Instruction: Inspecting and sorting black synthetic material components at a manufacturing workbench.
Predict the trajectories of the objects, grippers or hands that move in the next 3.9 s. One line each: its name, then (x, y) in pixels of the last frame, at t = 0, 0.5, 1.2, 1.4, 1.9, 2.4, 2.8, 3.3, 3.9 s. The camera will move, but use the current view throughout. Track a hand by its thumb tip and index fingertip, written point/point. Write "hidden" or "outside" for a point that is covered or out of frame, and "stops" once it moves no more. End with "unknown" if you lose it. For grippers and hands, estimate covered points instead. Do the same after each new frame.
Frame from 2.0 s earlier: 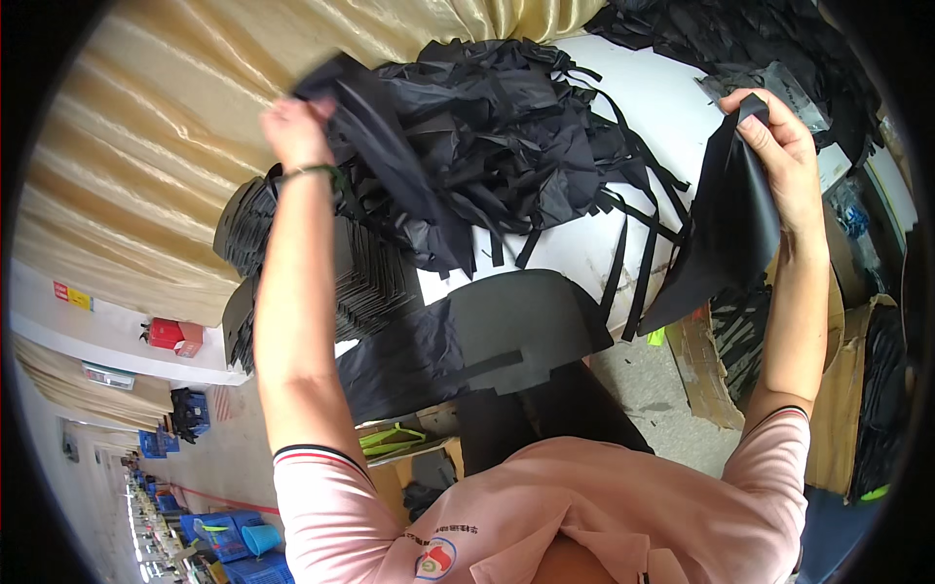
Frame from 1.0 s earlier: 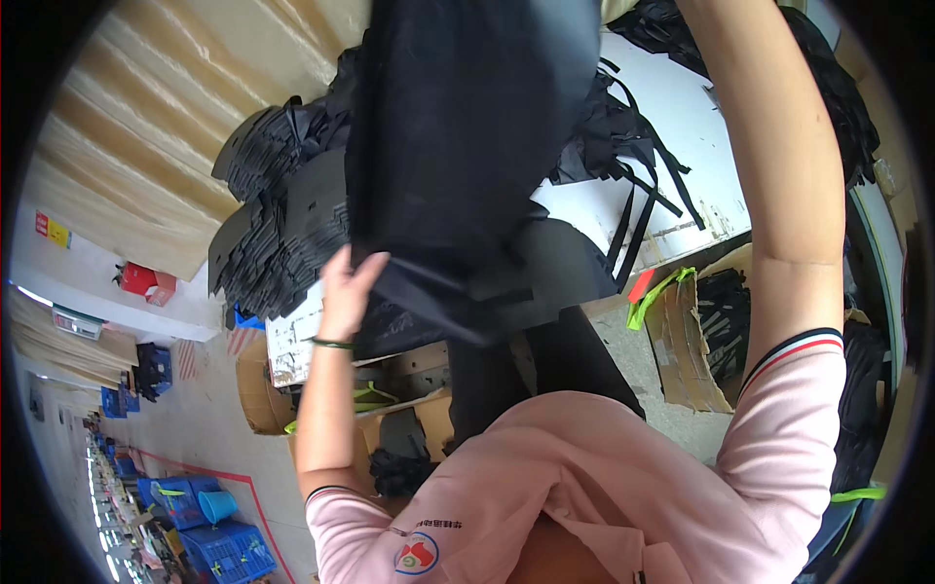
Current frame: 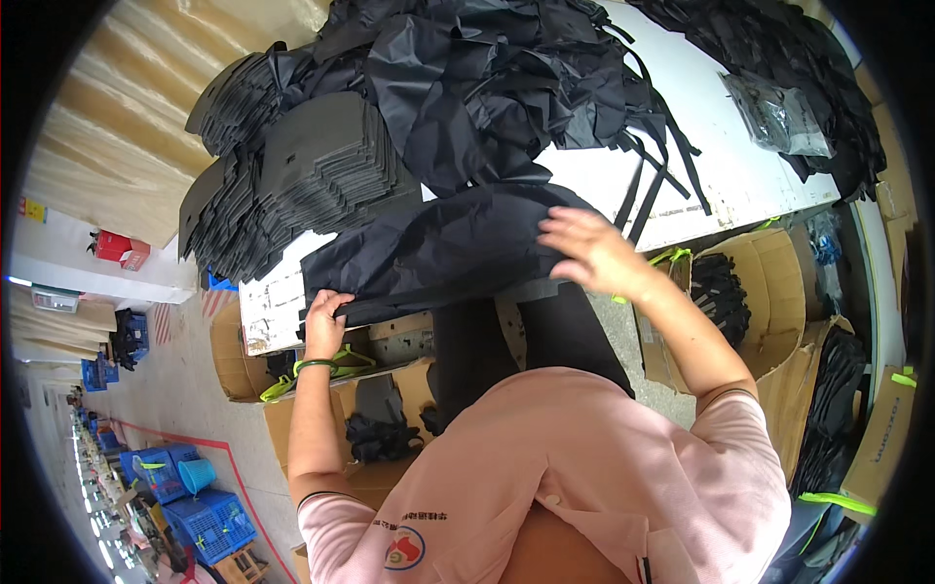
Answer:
black fabric piece with strap: (446, 248) (437, 252) (440, 245) (442, 244) (461, 250) (463, 292) (410, 261) stops
dark grey foam panel: (311, 134) (311, 134) (312, 132) (294, 123) (395, 193) (414, 199) (510, 245) (524, 238) (518, 246)
left hand: (342, 317)/(350, 300) (284, 301)/(292, 274) (295, 194)/(286, 161) (264, 180)/(260, 160) (361, 249)/(353, 216) (349, 287)/(323, 210) (257, 319)/(247, 309) (470, 313)/(503, 318) (508, 283)/(514, 273)
right hand: (561, 276)/(552, 239) (523, 301)/(495, 242) (400, 244)/(393, 246) (392, 240)/(391, 244) (374, 244)/(378, 244) (475, 197)/(456, 182) (561, 244)/(563, 234) (575, 231)/(573, 225) (574, 245)/(587, 237)

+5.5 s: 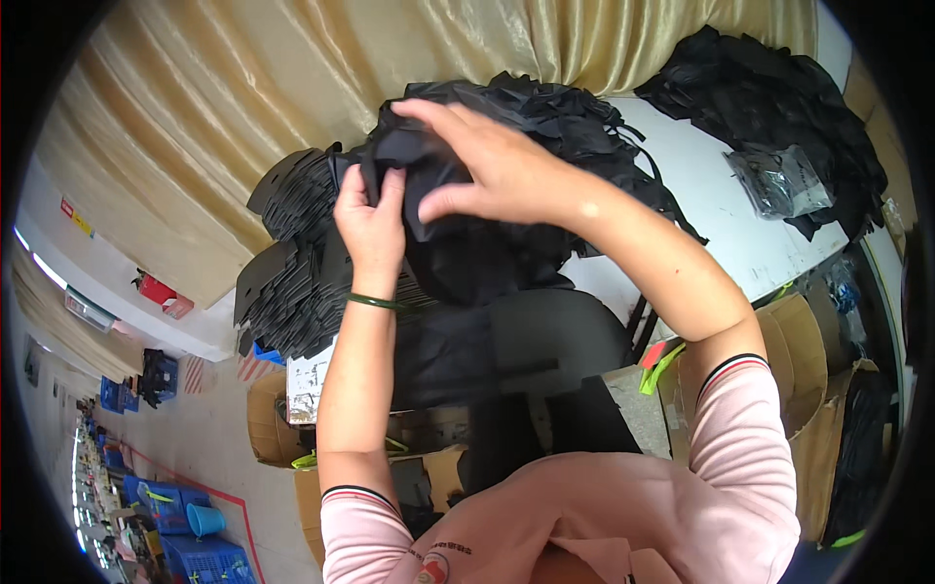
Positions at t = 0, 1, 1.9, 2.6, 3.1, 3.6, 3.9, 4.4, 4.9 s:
black fabric piece with strap: (446, 234) (423, 241) (411, 230) (495, 348) (481, 356) (474, 354) (480, 346) (512, 351) (505, 386)
dark grey foam panel: (372, 247) (372, 247) (372, 247) (372, 247) (372, 247) (372, 247) (368, 239) (421, 258) (479, 311)
left hand: (401, 171)/(394, 164) (355, 168)/(353, 155) (451, 311)/(435, 308) (380, 407)/(383, 396) (343, 399)/(348, 392) (375, 293)/(359, 255) (361, 294)/(350, 255) (397, 322)/(377, 291) (404, 356)/(430, 317)
right hand: (431, 216)/(405, 130) (426, 195)/(423, 148) (316, 35)/(326, 23) (624, 339)/(628, 330) (567, 413)/(543, 368) (449, 354)/(437, 340) (459, 352)/(454, 349) (439, 337)/(442, 335) (478, 360)/(457, 332)

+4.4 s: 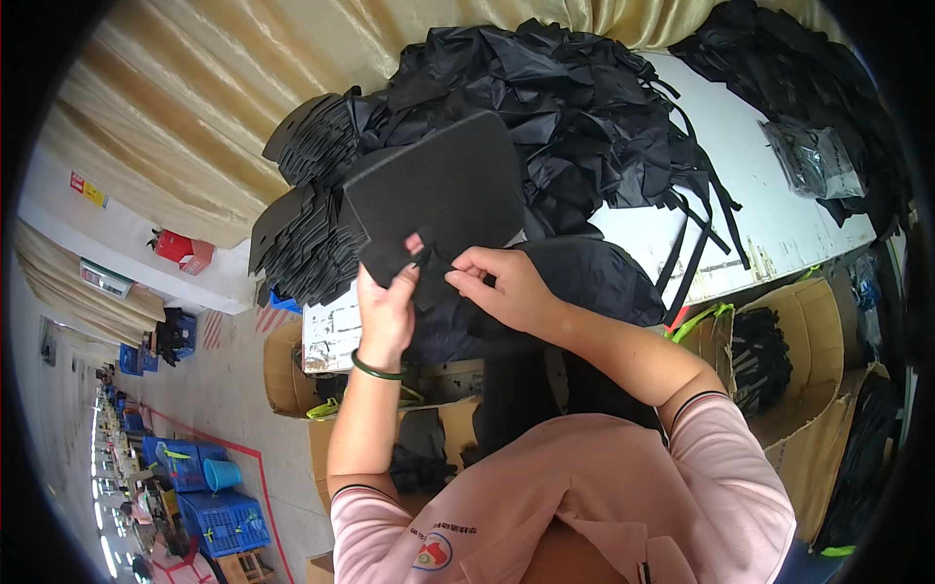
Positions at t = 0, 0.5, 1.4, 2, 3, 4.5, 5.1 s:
black fabric piece with strap: (533, 299) (525, 336) (473, 310) (483, 314) stops
dark grey foam panel: (438, 197) (500, 253) (568, 292) (574, 290) (574, 292) (616, 323) (616, 323)
black fabric piece with strap: hidden hidden hidden hidden hidden (425, 158) (446, 222)
left hand: (413, 266)/(392, 233) (419, 301)/(448, 260) (346, 347)/(336, 341) (547, 323)/(566, 317) unknown
right hand: (456, 282)/(460, 280) (497, 308)/(476, 277) (626, 291)/(632, 287) (632, 283)/(632, 281) (633, 270)/(639, 259) (528, 111)/(528, 98) (531, 196)/(528, 193)

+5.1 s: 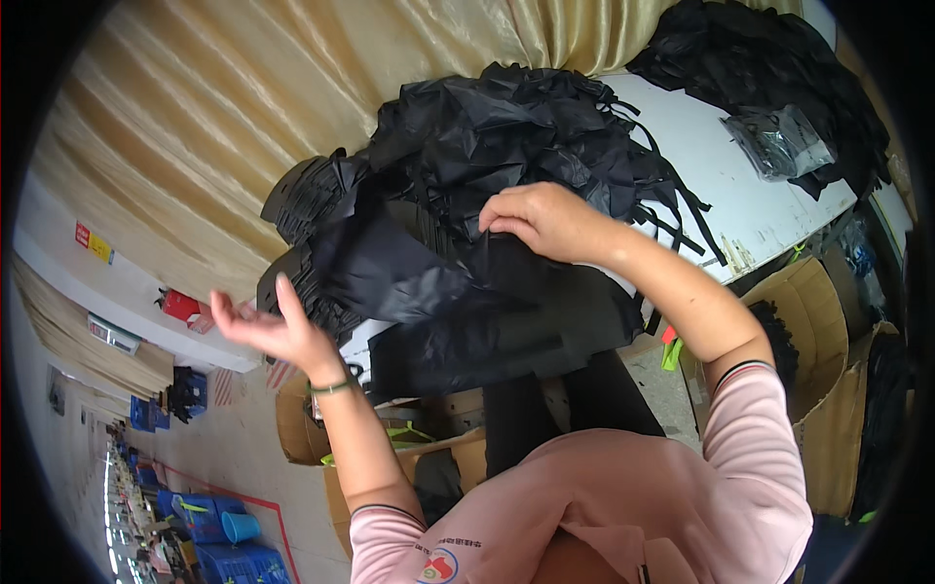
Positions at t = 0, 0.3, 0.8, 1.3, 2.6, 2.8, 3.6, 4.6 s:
black fabric piece with strap: (424, 263) (494, 271) (530, 261) (469, 283) (483, 307) (492, 328) stops
left hand: (291, 272)/(238, 275) (463, 288)/(460, 252) (445, 319)/(454, 302) (364, 352)/(359, 340) (361, 377)/(363, 362) (390, 393)/(394, 375) (493, 379)/(502, 361) (376, 292)/(363, 265)
right hand: (493, 231)/(491, 229) (467, 236)/(453, 237) (558, 130)/(533, 126) (590, 221)/(566, 214) (621, 294)/(600, 293) (617, 342)/(600, 336) (469, 333)/(467, 331) (462, 315)/(466, 317)

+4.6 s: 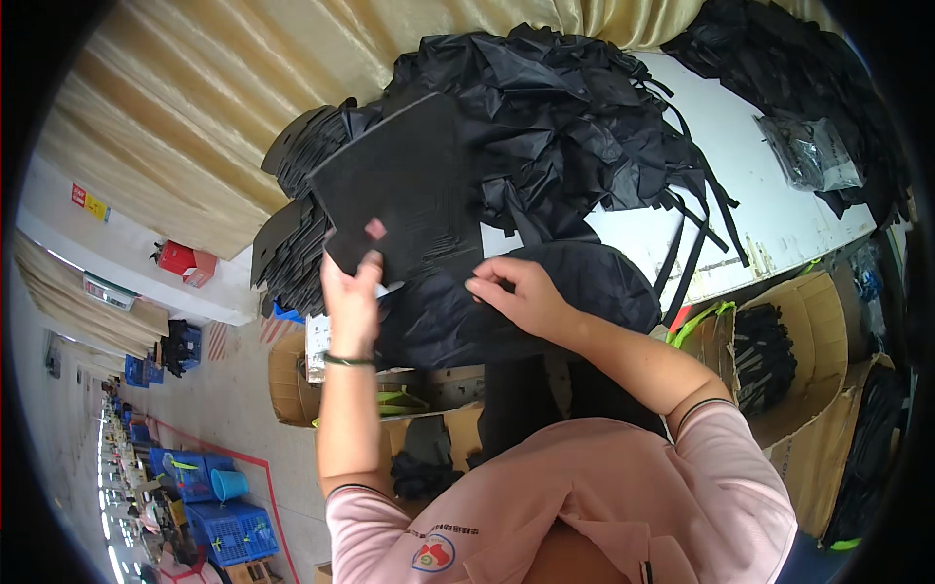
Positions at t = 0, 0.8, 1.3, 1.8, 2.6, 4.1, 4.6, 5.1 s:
black fabric piece with strap: (497, 304) (532, 343) (467, 316) (461, 373) stops
dark grey foam panel: (397, 190) (488, 268) (569, 295) (572, 295) (568, 298) (586, 328) stops
black fabric piece with strap: hidden hidden hidden hidden hidden (553, 201) (437, 234) (399, 266)
left hand: (377, 259)/(364, 228) (414, 333)/(400, 273) (333, 354)/(323, 348) (547, 342)/(574, 340) (560, 337)/(564, 329) (456, 200)/(447, 188) (444, 171)/(455, 176) (388, 216)/(410, 203)
right hand: (473, 291)/(476, 292) (556, 268)/(541, 251) (622, 294)/(628, 287) (626, 291)/(624, 285) (630, 297)/(630, 276) (466, 132)/(456, 116) (493, 200)/(477, 158) (454, 236)/(428, 178)

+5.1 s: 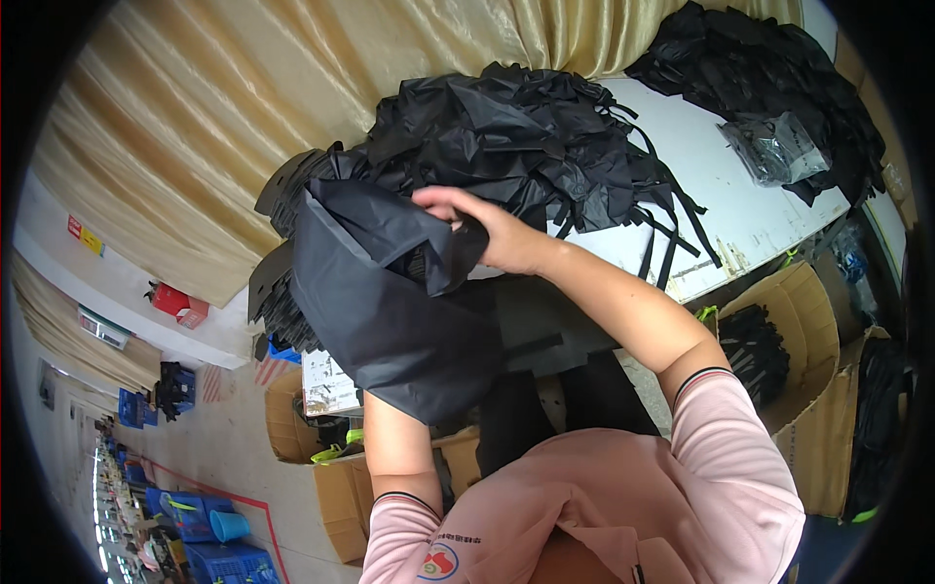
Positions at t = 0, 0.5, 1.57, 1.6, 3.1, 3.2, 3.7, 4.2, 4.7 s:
black fabric piece with strap: (394, 292) (415, 148) (373, 248) (373, 248) (485, 335) (485, 333) (479, 331) (482, 325) (488, 352)
dark grey foam panel: (373, 241) (373, 241) (373, 241) (373, 241) (373, 241) (373, 241) (373, 241) (357, 228) (472, 278)
left hand: (384, 248)/(403, 236) (401, 294)/(402, 291) (406, 286)/(388, 291) (414, 289)/(396, 298) (344, 397)/(353, 381) (333, 388)/(340, 368) (385, 279)/(369, 247) (344, 271)/(342, 251) (418, 334)/(432, 292)
right hand: (442, 262)/(417, 212) (388, 52)/(395, 28) (222, 127)/(257, 118) (226, 119)/(260, 110) (579, 392)/(547, 352) (577, 389)/(546, 349) (450, 326)/(441, 310) (450, 316)/(453, 315) (451, 327)/(445, 312)

